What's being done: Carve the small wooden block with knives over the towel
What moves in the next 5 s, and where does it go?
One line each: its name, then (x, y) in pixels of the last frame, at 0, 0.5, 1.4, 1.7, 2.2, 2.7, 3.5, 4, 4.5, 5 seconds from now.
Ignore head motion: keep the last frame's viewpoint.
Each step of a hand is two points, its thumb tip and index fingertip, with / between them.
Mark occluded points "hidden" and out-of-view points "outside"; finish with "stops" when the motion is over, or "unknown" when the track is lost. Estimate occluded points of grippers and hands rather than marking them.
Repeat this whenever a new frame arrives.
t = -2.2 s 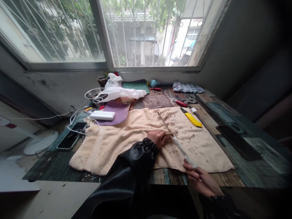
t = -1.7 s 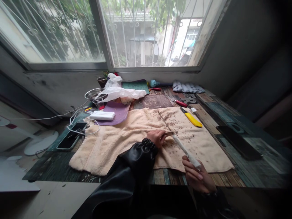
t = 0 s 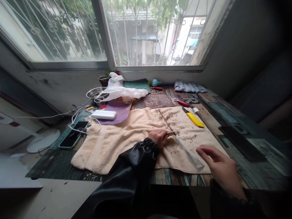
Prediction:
right hand: (198, 153)/(198, 151) (189, 155)/(188, 155) (193, 159)/(193, 159) (196, 162)/(195, 162) (202, 136)/(201, 138) (192, 158)/(189, 158) (206, 156)/(205, 156) (186, 148)/(189, 134) (184, 151)/(181, 150) (176, 143)/(177, 146)

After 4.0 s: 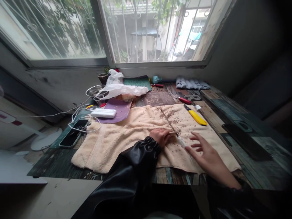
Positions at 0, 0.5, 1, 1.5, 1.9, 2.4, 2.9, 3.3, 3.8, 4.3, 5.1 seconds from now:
right hand: (188, 147)/(191, 133) (186, 150)/(183, 149) (178, 142)/(179, 145) (179, 142)/(178, 145) (179, 141)/(178, 145) (183, 147)/(182, 152) (181, 144)/(180, 149) (181, 143)/(179, 149) (182, 146)/(180, 151) stops

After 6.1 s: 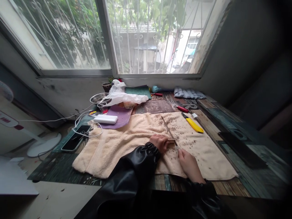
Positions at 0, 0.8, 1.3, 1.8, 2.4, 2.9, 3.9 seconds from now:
right hand: (179, 150)/(178, 157) (181, 154)/(180, 161) (182, 158)/(180, 164) (181, 155)/(178, 160) stops

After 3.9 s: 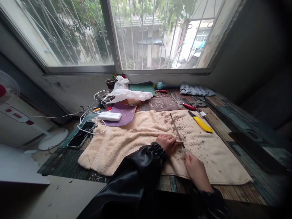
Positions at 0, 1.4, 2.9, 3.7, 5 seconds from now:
right hand: (186, 155)/(184, 160) (188, 157)/(186, 164) (187, 154)/(185, 161) (188, 156)/(186, 163) (190, 155)/(190, 164)

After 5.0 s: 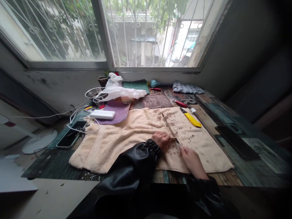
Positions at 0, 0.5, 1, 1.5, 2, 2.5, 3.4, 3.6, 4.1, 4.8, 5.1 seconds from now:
long thin blade with white wrapped handle: (177, 140) (176, 141) (177, 141) (177, 140) (175, 137) (175, 138) (176, 134) (177, 133) (174, 134) (169, 135) (168, 136)
left hand: (171, 139)/(168, 139) (171, 139)/(168, 139) (170, 138)/(168, 137) (170, 139)/(168, 139) (171, 140)/(169, 140) (171, 139)/(168, 140) (171, 137)/(170, 135) (172, 138)/(170, 133) (173, 140)/(170, 133) (175, 146)/(169, 135) (174, 143)/(168, 137)
right hand: (181, 148)/(181, 157) (181, 151)/(181, 159) (182, 150)/(181, 159) (180, 148)/(178, 156) (179, 146)/(177, 152) (179, 146)/(177, 151) (179, 147)/(179, 147) (180, 146)/(180, 146) (179, 147)/(179, 145) (176, 147)/(175, 150) (175, 148)/(175, 152)

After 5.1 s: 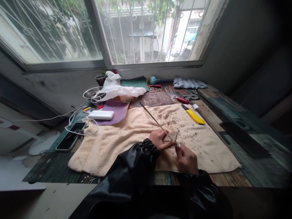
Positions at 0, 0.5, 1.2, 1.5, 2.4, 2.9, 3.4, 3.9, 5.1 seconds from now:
long thin blade with white wrapped handle: (169, 136) (169, 136) (169, 138) (170, 137) (176, 137) stops
left hand: (175, 143)/(169, 136) (175, 144)/(169, 136) (175, 146)/(171, 135) (174, 146)/(171, 135) (168, 138)/(166, 135) stops
right hand: (177, 148)/(177, 152) (177, 148)/(176, 151) (177, 149)/(176, 150) (177, 149)/(176, 150) (182, 147)/(181, 141) (185, 149)/(184, 149) (188, 151)/(183, 150) (189, 151)/(187, 153) (182, 147)/(180, 147)

